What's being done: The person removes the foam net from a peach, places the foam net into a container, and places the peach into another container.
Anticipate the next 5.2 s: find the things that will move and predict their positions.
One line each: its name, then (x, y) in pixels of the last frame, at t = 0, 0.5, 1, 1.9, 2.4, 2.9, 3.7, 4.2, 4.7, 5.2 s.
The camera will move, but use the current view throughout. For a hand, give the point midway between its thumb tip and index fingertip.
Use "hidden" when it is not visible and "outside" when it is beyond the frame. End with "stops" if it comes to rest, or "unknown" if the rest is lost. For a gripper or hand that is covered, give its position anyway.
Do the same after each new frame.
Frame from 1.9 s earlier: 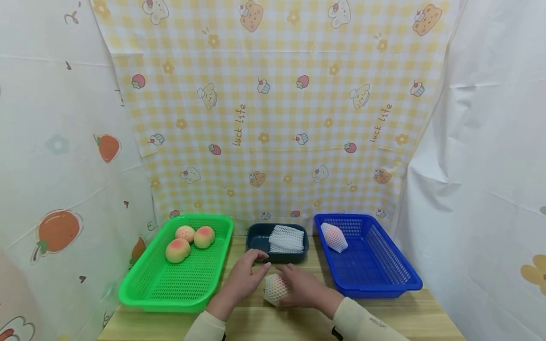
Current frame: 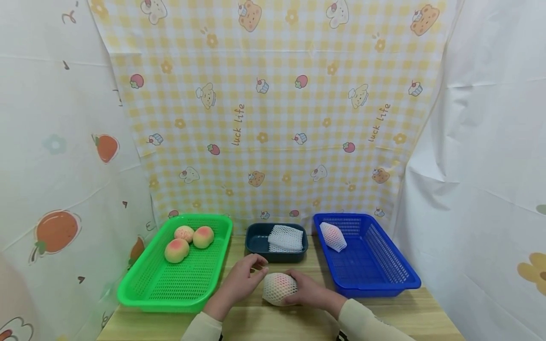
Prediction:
yellow-pink peach: (280, 289) (281, 277) (286, 265) (283, 267) (280, 265) (279, 265) (265, 264) (261, 265) stops
white foam net: (280, 289) (281, 277) (288, 265) (283, 268) (280, 266) (279, 265) (282, 266) (283, 266) (279, 228) (265, 223)
right hand: (278, 291) (280, 279) (285, 266) (279, 271) (276, 269) (277, 267) (283, 271) (285, 266) (287, 229) (275, 222)

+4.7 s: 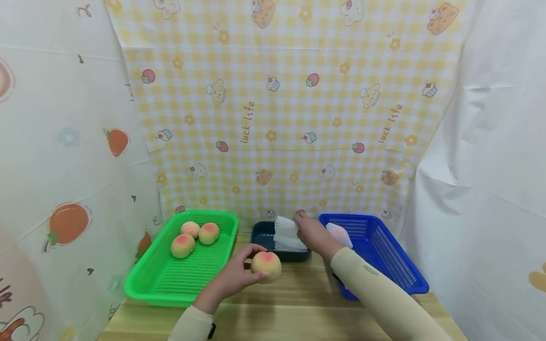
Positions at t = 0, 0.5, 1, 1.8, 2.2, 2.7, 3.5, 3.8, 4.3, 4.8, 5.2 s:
yellow-pink peach: (266, 266) (265, 265) (261, 264) (262, 262) (263, 262) (265, 264) (268, 266) (258, 260) (234, 246) (213, 233) (206, 228)
white foam net: (287, 227) (273, 222) (273, 238) (275, 239) (280, 240) stops
left hand: (265, 264) (263, 263) (260, 262) (261, 261) (262, 261) (263, 262) (266, 265) (256, 259) (231, 247) (210, 232) (203, 226)
right hand: (293, 229) (281, 221) (275, 245) (276, 246) (279, 238) (288, 243) (294, 262) (294, 264) (296, 268) (296, 272) (295, 274)

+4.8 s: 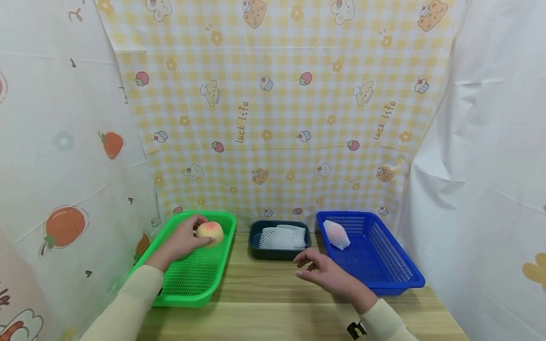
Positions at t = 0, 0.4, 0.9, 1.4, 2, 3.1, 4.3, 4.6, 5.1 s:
yellow-pink peach: (210, 233) (203, 229) (203, 229) (203, 241) (205, 246) stops
left hand: (207, 232) (200, 226) (199, 226) (200, 239) (200, 244) (198, 247) (243, 249) (263, 273) (270, 274)
right hand: (292, 269) (291, 271) (292, 273) (292, 276) (292, 280) (290, 287) (293, 283) stops

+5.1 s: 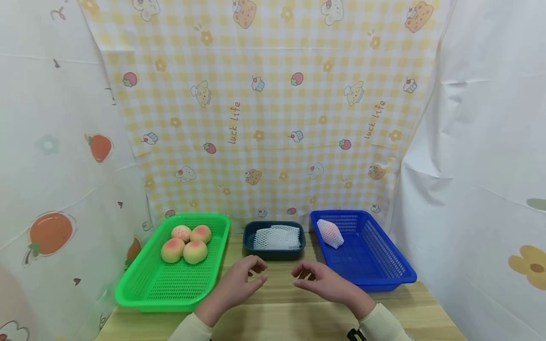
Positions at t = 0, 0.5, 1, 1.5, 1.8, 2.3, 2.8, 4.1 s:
left hand: (265, 275) (281, 269) (306, 265) (329, 267) (340, 270) (349, 270) stops
right hand: (290, 280) (304, 273) (328, 266) (339, 263) (344, 260) (343, 252) (339, 236) (325, 225)

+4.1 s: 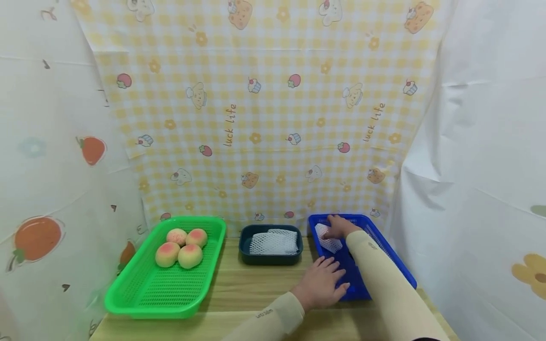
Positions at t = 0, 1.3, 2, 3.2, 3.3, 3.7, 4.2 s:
pink peach: (328, 237) (324, 234) (327, 225) (310, 240) (306, 243) (286, 254) (276, 260)
white foam net: (328, 238) (324, 235) (326, 225) (308, 239) (304, 242) (284, 254) (273, 260)
left hand: (346, 281) (345, 281) (345, 283) (286, 256) (277, 254) (253, 254) (247, 253)
right hand: (322, 229) (321, 235) (324, 227) (306, 242) (302, 245) (284, 256) (273, 262)

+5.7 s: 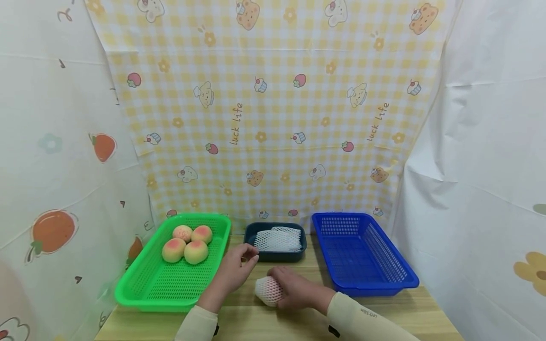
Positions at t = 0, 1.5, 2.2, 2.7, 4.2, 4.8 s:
pink peach: (271, 291) (276, 291) (276, 291) (276, 287) (284, 265) (281, 264)
white foam net: (269, 291) (275, 291) (273, 291) (273, 287) (279, 264) (277, 264)
left hand: (255, 257) (256, 263) (256, 264) (255, 263) (268, 267) (270, 267)
right hand: (269, 294) (279, 283) (271, 291) (271, 286) (275, 265) (272, 266)

